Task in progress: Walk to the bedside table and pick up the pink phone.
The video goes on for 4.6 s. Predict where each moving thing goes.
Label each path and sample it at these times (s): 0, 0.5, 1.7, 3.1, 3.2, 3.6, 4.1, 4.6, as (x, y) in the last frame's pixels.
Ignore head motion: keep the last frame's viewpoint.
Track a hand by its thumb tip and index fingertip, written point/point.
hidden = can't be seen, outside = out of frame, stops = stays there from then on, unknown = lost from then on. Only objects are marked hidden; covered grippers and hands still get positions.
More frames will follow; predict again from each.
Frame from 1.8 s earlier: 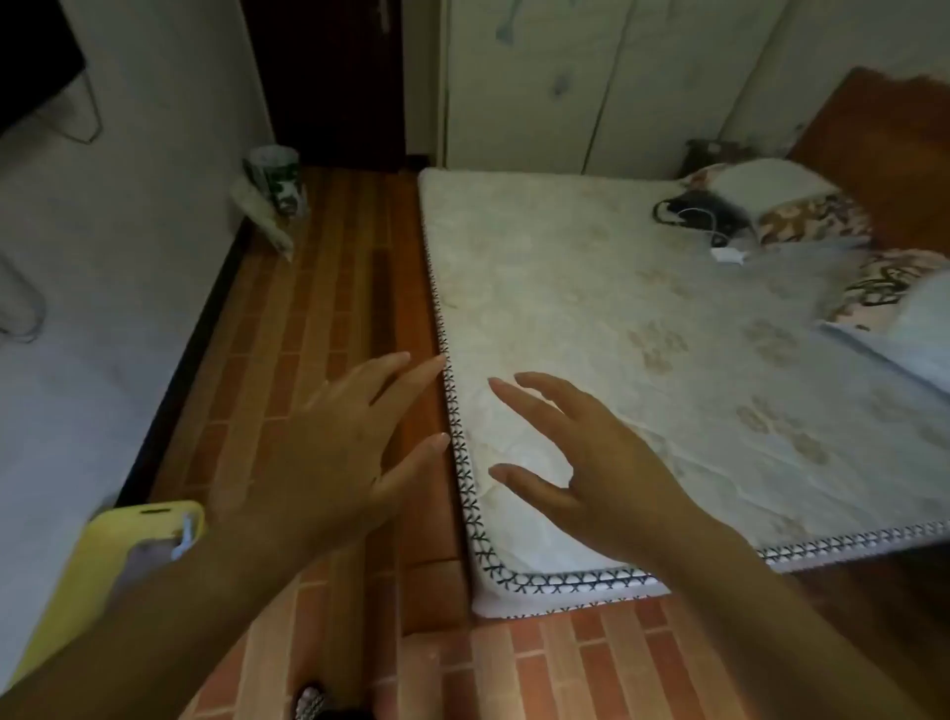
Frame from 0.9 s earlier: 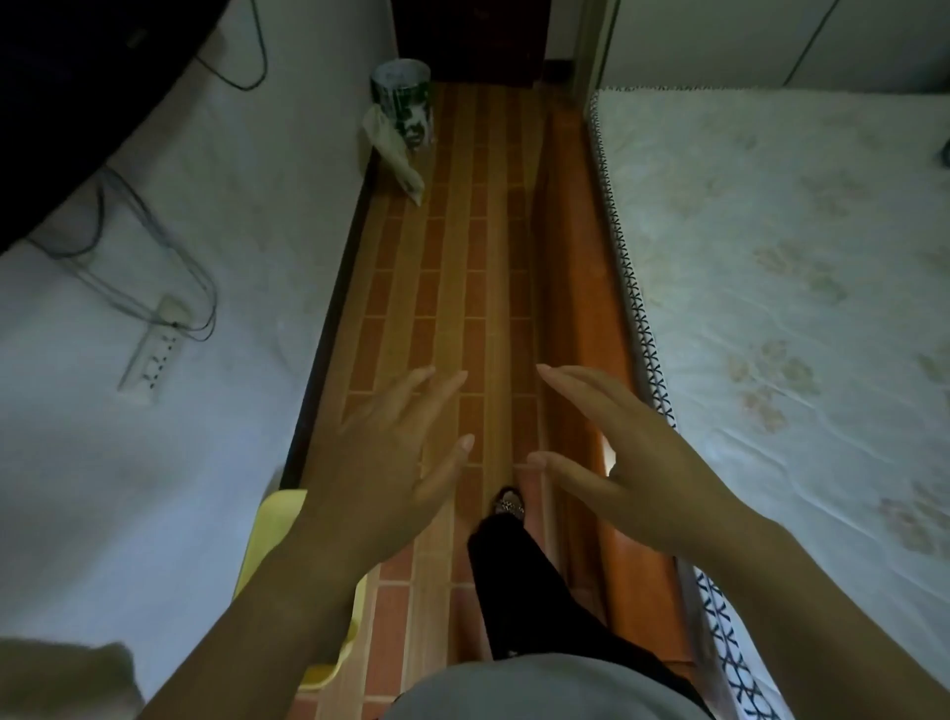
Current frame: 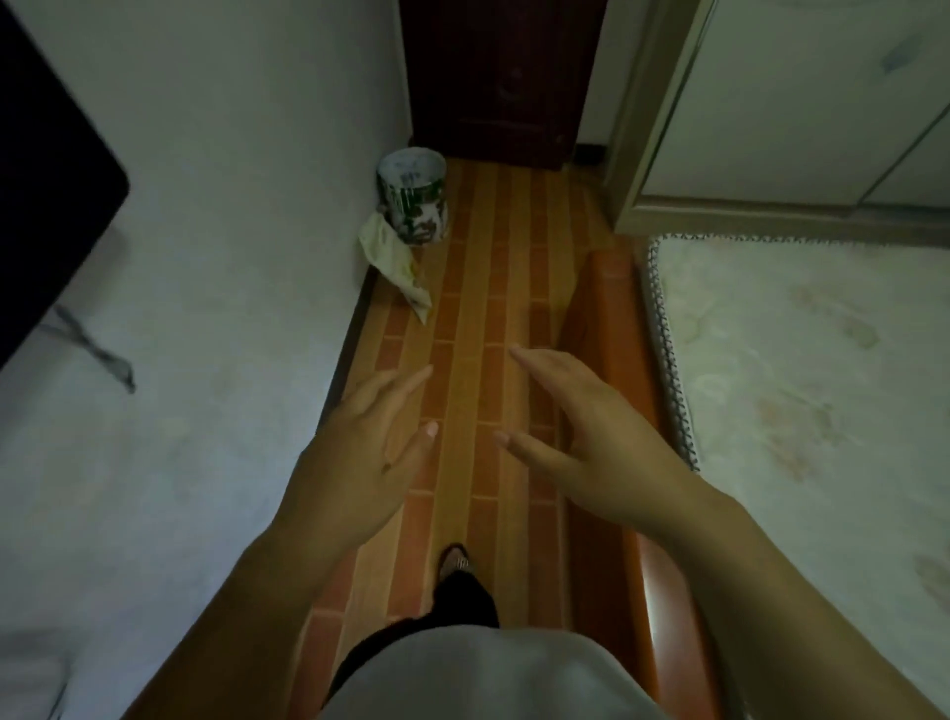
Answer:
left hand: (435, 426)/(434, 360) (512, 144)/(518, 114) outside outside outside outside outside outside
right hand: (496, 436)/(507, 338) (533, 152)/(545, 114) outside outside outside outside outside outside

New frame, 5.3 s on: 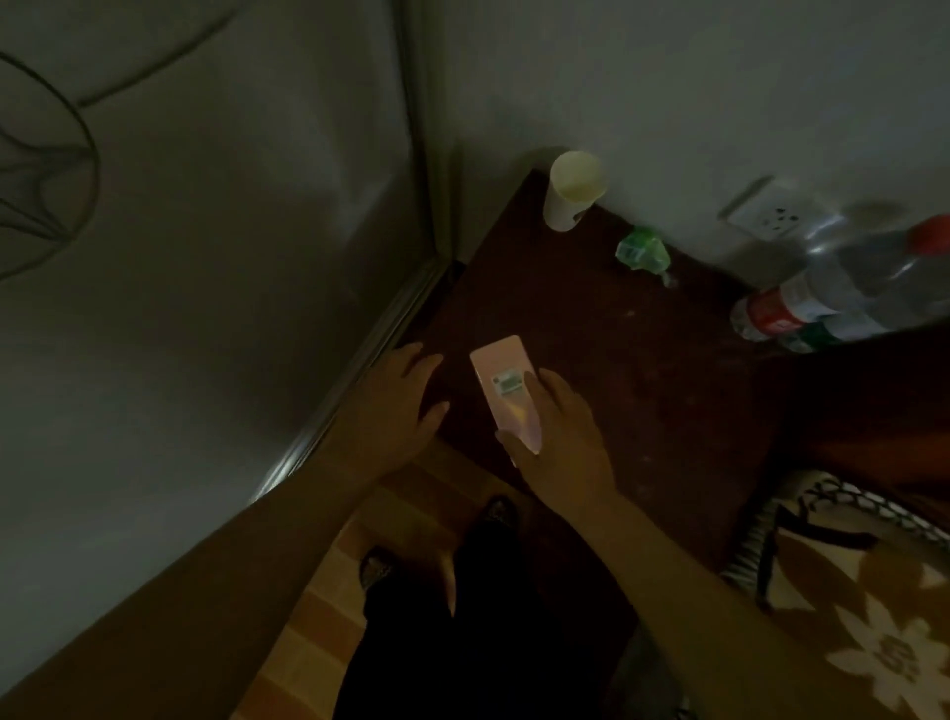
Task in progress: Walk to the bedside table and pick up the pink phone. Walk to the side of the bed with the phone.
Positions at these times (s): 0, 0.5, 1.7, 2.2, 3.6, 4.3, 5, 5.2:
pink phone: (508, 392) (506, 385) (516, 389) outside hidden hidden hidden hidden
left hand: (447, 402)/(438, 348) (444, 413)/(429, 363) (437, 427)/(402, 347) outside unknown
right hand: (497, 428)/(527, 368) (485, 424)/(523, 369) (508, 443)/(522, 369) outside unknown

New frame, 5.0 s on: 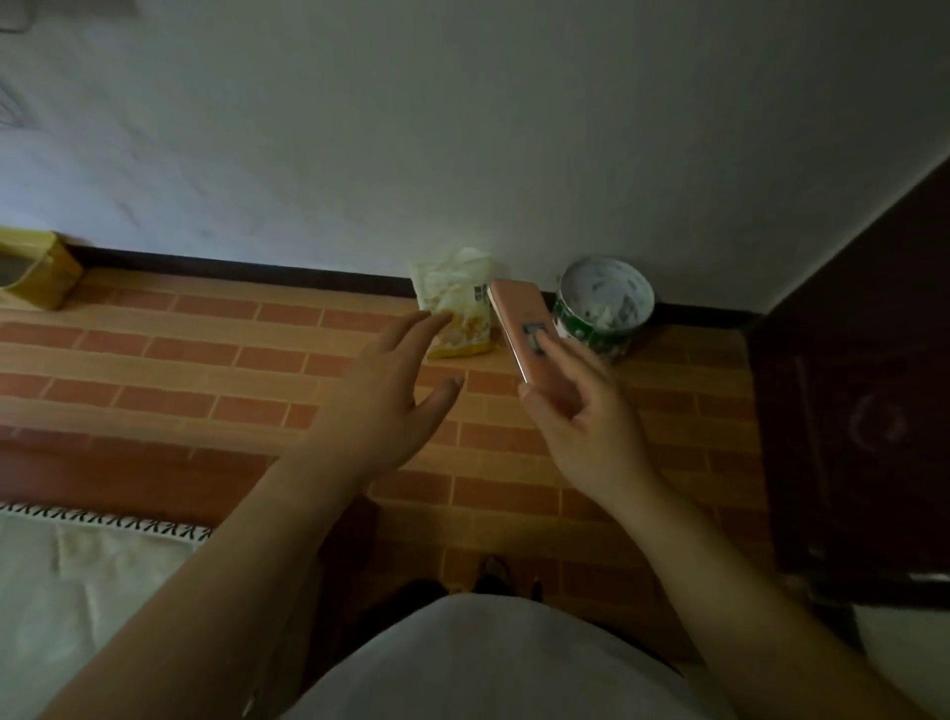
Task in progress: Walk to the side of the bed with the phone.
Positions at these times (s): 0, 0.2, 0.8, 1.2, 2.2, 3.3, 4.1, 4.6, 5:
pink phone: (530, 341) (453, 255) (176, 90) outside outside outside outside outside hidden
left hand: (464, 377)/(452, 304) (400, 287)/(381, 229) (154, 135)/(128, 108) outside outside outside outside outside unknown
right hand: (523, 381)/(539, 320) (450, 287)/(459, 241) (175, 104)/(179, 86) outside outside outside outside outside unknown

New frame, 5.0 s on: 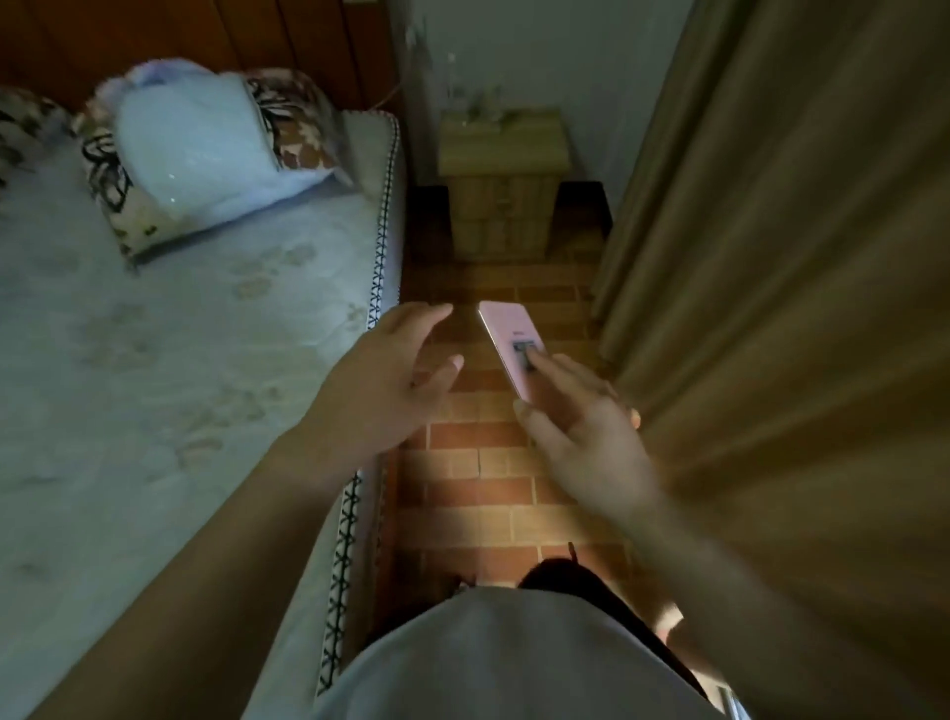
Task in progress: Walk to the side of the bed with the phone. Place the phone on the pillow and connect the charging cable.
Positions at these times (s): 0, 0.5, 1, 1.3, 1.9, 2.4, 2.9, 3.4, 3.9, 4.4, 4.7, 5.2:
pink phone: (518, 353) (514, 119) (487, 30) outside outside outside outside (208, 40) (207, 83) (204, 85) (216, 84) (219, 73)
left hand: (461, 357)/(452, 300) (481, 115)/(470, 85) (462, 22)/outside outside outside outside outside (189, 36)/(169, 39) (197, 83)/(178, 85) (196, 95)/(184, 101) (194, 93)/(188, 97) (190, 80)/(190, 86)
right hand: (522, 404)/(530, 345) (514, 139)/(516, 121) (486, 40)/(486, 33) outside outside outside (251, 0)/outside (223, 44)/(208, 42) (224, 84)/(208, 84) (204, 89)/(198, 83) (222, 87)/(207, 81) (225, 77)/(204, 71)

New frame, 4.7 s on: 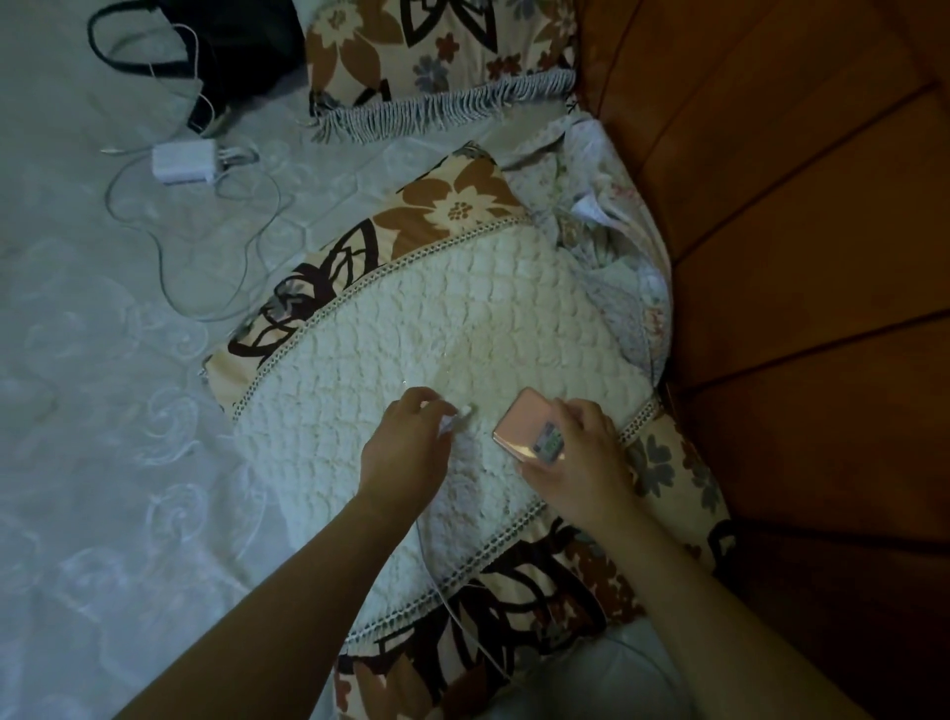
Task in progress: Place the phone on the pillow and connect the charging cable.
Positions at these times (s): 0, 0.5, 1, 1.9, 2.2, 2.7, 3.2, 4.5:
pink phone: (536, 434) (551, 449) (569, 560) outside outside outside (535, 622) (531, 408)
white charging cable: (429, 576) (433, 585) (428, 668) outside outside outside (408, 717) (424, 557)
left hand: (452, 429)/(453, 407) (466, 424)/(466, 418) (480, 549)/(482, 517) outside/(529, 712) outside/(499, 716) (469, 695)/(490, 691) (482, 606)/(488, 596) (503, 431)/(506, 367)
right hand: (518, 462)/(553, 400) (531, 477)/(558, 403) (529, 603)/(571, 481) outside/(587, 627) outside/(557, 630) outside/(536, 614) (510, 674)/(521, 529) (537, 440)/(549, 379)

